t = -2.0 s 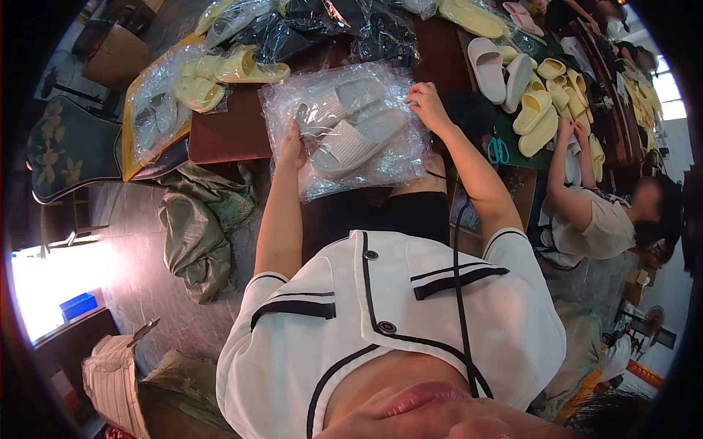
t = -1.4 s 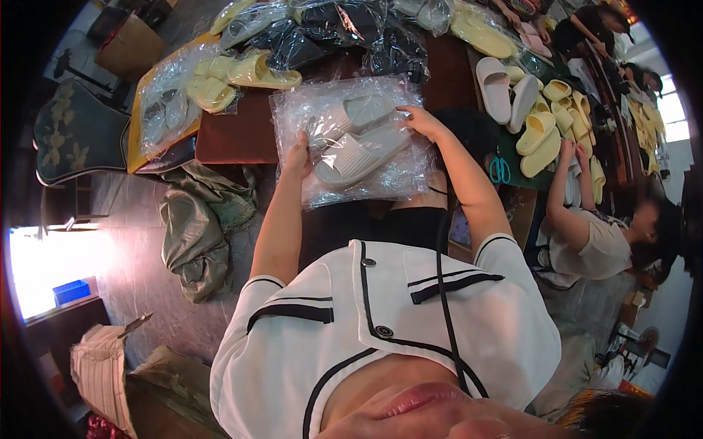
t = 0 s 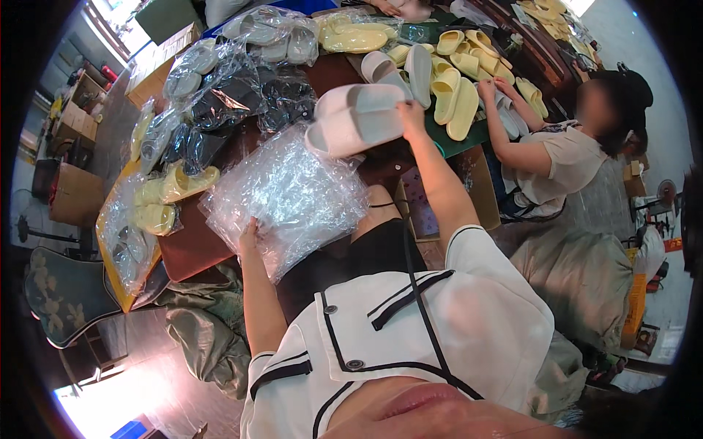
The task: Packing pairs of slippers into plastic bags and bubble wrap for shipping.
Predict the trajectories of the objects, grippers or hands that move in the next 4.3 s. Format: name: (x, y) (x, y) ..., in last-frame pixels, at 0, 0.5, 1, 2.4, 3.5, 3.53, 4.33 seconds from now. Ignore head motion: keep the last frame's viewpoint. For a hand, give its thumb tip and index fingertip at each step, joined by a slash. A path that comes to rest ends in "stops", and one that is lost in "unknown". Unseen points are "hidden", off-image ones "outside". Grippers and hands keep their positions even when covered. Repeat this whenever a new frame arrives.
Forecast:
pair of white slippers: (357, 119) (400, 69) (424, 64) stops
clear plastic bag: (288, 192) (285, 196) (284, 198) (286, 200) (279, 206) (278, 206) (281, 200)
left hand: (250, 215)/(259, 219) (245, 216)/(256, 216) (239, 199)/(250, 202) (213, 208)/(215, 208) (251, 266)/(239, 259) (244, 259)/(231, 253) (249, 191)/(243, 179)
right hand: (396, 103)/(398, 100) (409, 72)/(402, 81) (317, 242)/(273, 228) (306, 189)/(296, 170) unknown

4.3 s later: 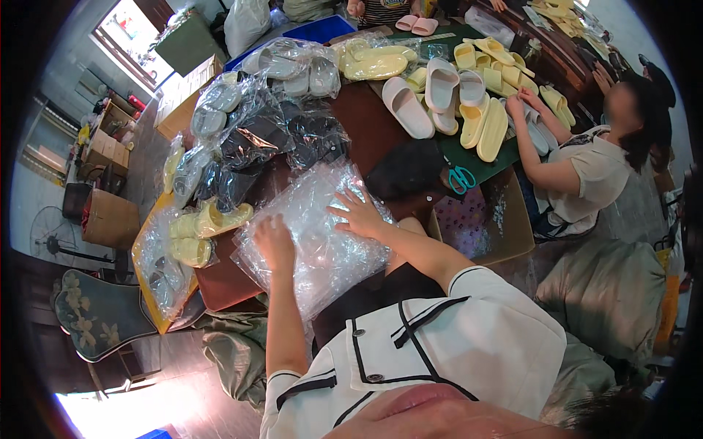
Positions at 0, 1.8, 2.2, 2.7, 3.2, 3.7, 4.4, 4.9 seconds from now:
pair of yellow slippers: (379, 61) (390, 51) (385, 27) (351, 93) (300, 245) (308, 261) (306, 261) (303, 263)
clear plastic bag: (384, 60) (397, 53) (390, 26) (362, 100) (306, 240) (310, 251) stops
left hand: (284, 228)/(278, 216) (326, 233)/(319, 214) (324, 236)/(317, 218) (316, 213)/(308, 196) (245, 271)/(261, 258) (270, 265)/(260, 265) (259, 265)/(268, 259) (259, 266)/(271, 259)
right hand: (337, 228)/(328, 208) (384, 63)/(385, 66) (382, 48)/(383, 45) (389, 97)/(380, 88) (351, 267)/(353, 263) (364, 209)/(358, 205) (342, 202)/(330, 199) (342, 240)/(320, 221)

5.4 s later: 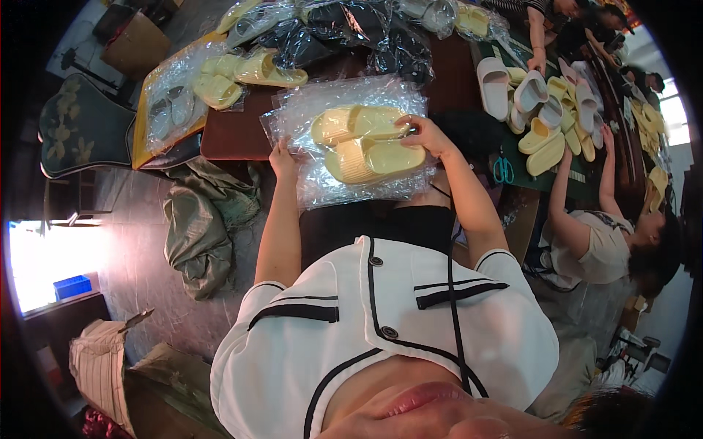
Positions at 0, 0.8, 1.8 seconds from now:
pair of yellow slippers: (368, 143) (528, 93) (511, 92)
left hand: (283, 138)/(292, 136) (286, 137)/(271, 131) (300, 134)/(286, 109)
right hand: (402, 145)/(396, 127) (529, 118)/(537, 118) (291, 107)/(287, 94)

